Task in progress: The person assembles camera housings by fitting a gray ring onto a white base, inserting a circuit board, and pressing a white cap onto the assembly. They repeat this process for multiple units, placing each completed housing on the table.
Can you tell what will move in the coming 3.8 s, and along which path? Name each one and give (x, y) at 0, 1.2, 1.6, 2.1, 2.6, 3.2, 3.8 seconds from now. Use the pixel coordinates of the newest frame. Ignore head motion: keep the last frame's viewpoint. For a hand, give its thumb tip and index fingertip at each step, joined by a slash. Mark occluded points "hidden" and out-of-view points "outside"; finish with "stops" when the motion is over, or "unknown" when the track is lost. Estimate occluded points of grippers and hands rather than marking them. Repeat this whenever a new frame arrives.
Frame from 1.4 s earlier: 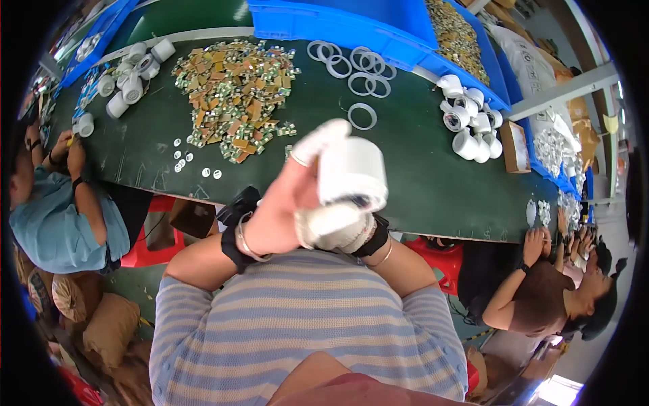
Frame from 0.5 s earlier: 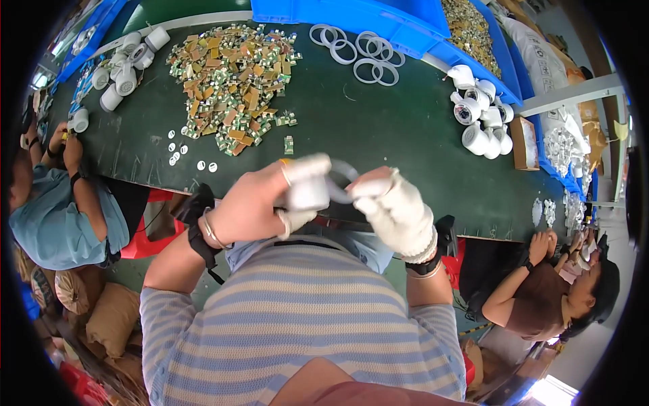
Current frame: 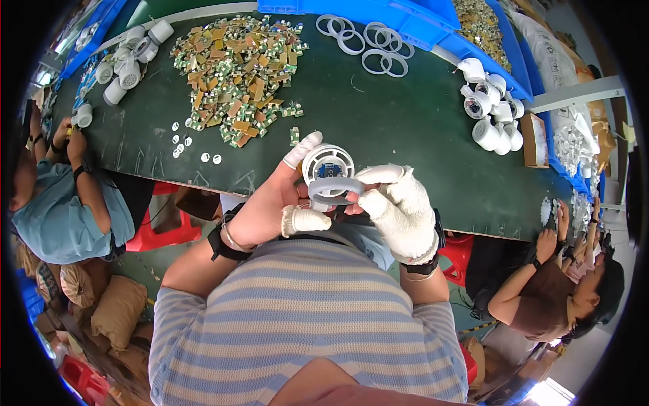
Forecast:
white camera housing: (328, 167) (395, 158) (397, 150) (363, 190) (362, 193) (353, 190) (322, 186)
gray plastic ring: (336, 190) (394, 158) (403, 146) hidden hidden (345, 182) (288, 186)
small green circuit board: hidden hidden hidden (333, 181) (332, 187) (336, 196) (298, 169)
left hand: (324, 226)/(315, 133) (298, 154)/(303, 124) (295, 147)/(299, 132) (324, 192)/(324, 174) (324, 200)/(326, 181) (326, 205)/(329, 191) (293, 180)/(288, 161)
right hand: (363, 197)/(359, 178) (381, 133)/(393, 133) (374, 171)/(381, 161) (348, 189)/(352, 187) (350, 197)/(352, 191) (346, 204)/(349, 194) (341, 198)/(346, 165)

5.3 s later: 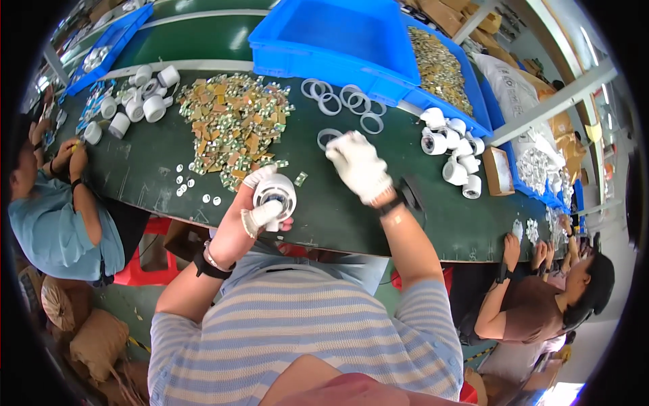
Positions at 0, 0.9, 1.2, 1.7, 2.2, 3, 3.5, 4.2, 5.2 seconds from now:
white camera housing: (274, 196) (305, 229) (297, 215) (306, 195) (308, 202) (309, 207) (307, 210) (355, 199) (340, 227)
gray plastic ring: (331, 140) (330, 221) (317, 201) (320, 224) (316, 219) (315, 226) (312, 218) (355, 196) hidden
left hand: (277, 206)/(275, 170) (292, 248)/(313, 218) (283, 237)/(307, 208) (296, 215)/(297, 174) (308, 249)/(298, 179) (311, 257)/(300, 188) (314, 246)/(305, 189) (275, 163)/(280, 154) (308, 232)/(312, 216)
right hand: (333, 153)/(333, 149) (338, 209)/(326, 203) (356, 202)/(348, 196) (344, 232)/(338, 215) (337, 228)/(332, 213) (335, 233)/(329, 222) (333, 216)/(337, 198) (346, 176)/(357, 169) (330, 232)/(332, 226)

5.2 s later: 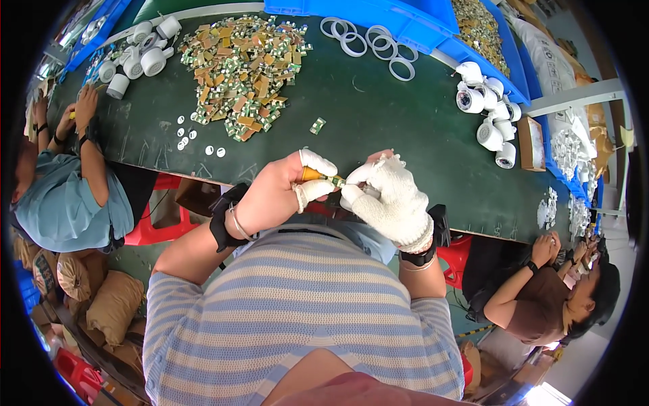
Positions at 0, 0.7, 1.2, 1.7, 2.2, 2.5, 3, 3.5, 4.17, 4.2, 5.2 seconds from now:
white camera housing: (361, 191) (353, 185) (350, 186) (348, 185) (346, 185) (342, 184) (141, 85) (134, 83) stops
white camera housing: (469, 100) (469, 100) (469, 100) (469, 100) (469, 100) (469, 100) (469, 100) (339, 160) (275, 166) (275, 164) (317, 187)
gray plastic ring: hidden hidden hidden hidden hidden hidden hidden hidden (357, 79) (360, 87) (354, 184)
gray plastic ring: hidden hidden hidden hidden hidden hidden hidden hidden (343, 77) (349, 83) (372, 106)
small green circuit board: (337, 182) (333, 186) (334, 187) (332, 191) (329, 193) (325, 193) hidden hidden hidden hidden hidden
left hand: (323, 191)/(328, 172) (323, 197)/(324, 181) (322, 196)/(324, 182) (320, 200)/(320, 187) (319, 200)/(319, 189) (319, 202)/(318, 187) (181, 112)/(156, 74) (312, 189)/(307, 125) (271, 169)/(275, 139) (272, 167)/(275, 137) (309, 204)/(337, 182)
right hand: (348, 192)/(351, 186) (349, 192)/(350, 183) (345, 194)/(349, 184) (345, 195)/(347, 190) (337, 200)/(343, 190) (333, 198)/(336, 191) (439, 101)/(451, 93) (339, 174)/(348, 130) (345, 93)/(344, 83) (350, 104)/(347, 92) (375, 161)/(367, 146)

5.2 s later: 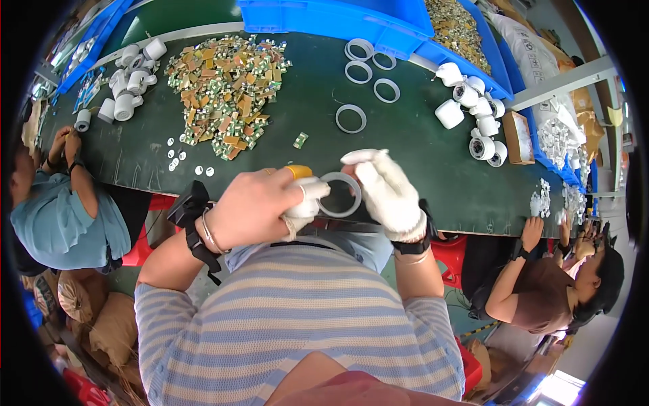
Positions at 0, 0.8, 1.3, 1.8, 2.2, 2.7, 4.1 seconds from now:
white camera housing: (302, 200) (309, 175) (308, 181) (329, 220) (362, 172) (359, 163) (342, 205)
gray plastic ring: (338, 195) (317, 193) (315, 192) (330, 224) (364, 169) (362, 155) hidden
small green circuit board: (300, 140) (300, 140) (300, 140) (300, 140) (302, 153) (305, 170) (323, 205)
left hand: (296, 216)/(321, 194) (313, 223)/(299, 147) (314, 221)/(302, 152) (328, 252)/(341, 200) (292, 148)/(291, 136) (300, 177)/(300, 163) (318, 216)/(316, 203)
right hand: (356, 171)/(347, 156) (339, 205)/(333, 186) (336, 204)/(338, 179) (324, 218)/(321, 203) (349, 144)/(362, 142) (346, 187)/(346, 181) (337, 210)/(341, 202)

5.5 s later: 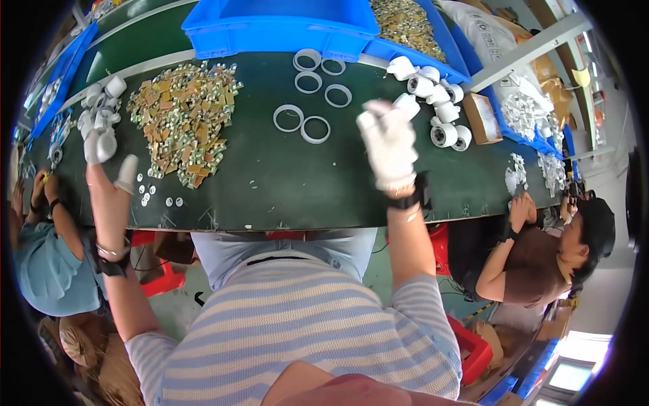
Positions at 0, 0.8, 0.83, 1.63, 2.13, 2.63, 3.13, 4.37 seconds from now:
white camera housing: (406, 107) (250, 181) (251, 185) (261, 230) (263, 196) (273, 194) (274, 196) (343, 168)
gray plastic ring: (288, 118) (293, 118) (291, 117) (284, 217) (291, 175) (272, 211) (270, 215) (337, 167)
left hand: (131, 161)/(104, 133) (259, 197)/(235, 149) (259, 200)/(237, 152) (249, 247)/(272, 214) (266, 213)/(258, 164) (275, 242)/(253, 168) (278, 245)/(253, 170) (204, 168)/(212, 157)
right hand: (364, 123)/(373, 110) (288, 134)/(290, 126) (288, 133)/(289, 128) (314, 204)/(301, 207) (302, 206)/(303, 187) (298, 213)/(285, 201) (296, 214)/(283, 201) (322, 146)/(336, 145)

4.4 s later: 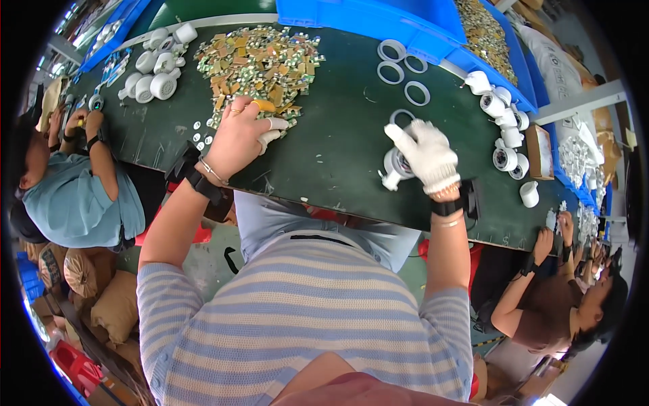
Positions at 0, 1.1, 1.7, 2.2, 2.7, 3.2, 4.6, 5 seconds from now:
white camera housing: (401, 163) (380, 188) (377, 191) (369, 190) (348, 192) hidden (140, 82) (140, 82)
white camera housing: (505, 158) (505, 158) (505, 158) (505, 158) (505, 158) (505, 158) (334, 198) (322, 191)
gray plastic ring: (402, 161) hidden hidden hidden (358, 187) hidden hidden hidden
gray plastic ring: (403, 122) (403, 122) (403, 122) (403, 122) (403, 122) (403, 122) (382, 185) (360, 184)
left hand: (267, 130)/(278, 121) (336, 199)/(345, 183) (335, 207)/(341, 193) (336, 203)/(342, 191) (319, 193)/(323, 178) (211, 123)/(175, 83) (331, 223)/(345, 180) (309, 210)/(345, 189)
right hand: (392, 137)/(404, 140) (361, 196)/(362, 192) (360, 202)/(363, 195) (354, 206)/(359, 196) (350, 201)/(354, 186) (467, 137)/(476, 132) (418, 173)/(395, 151) (389, 157)/(370, 154)

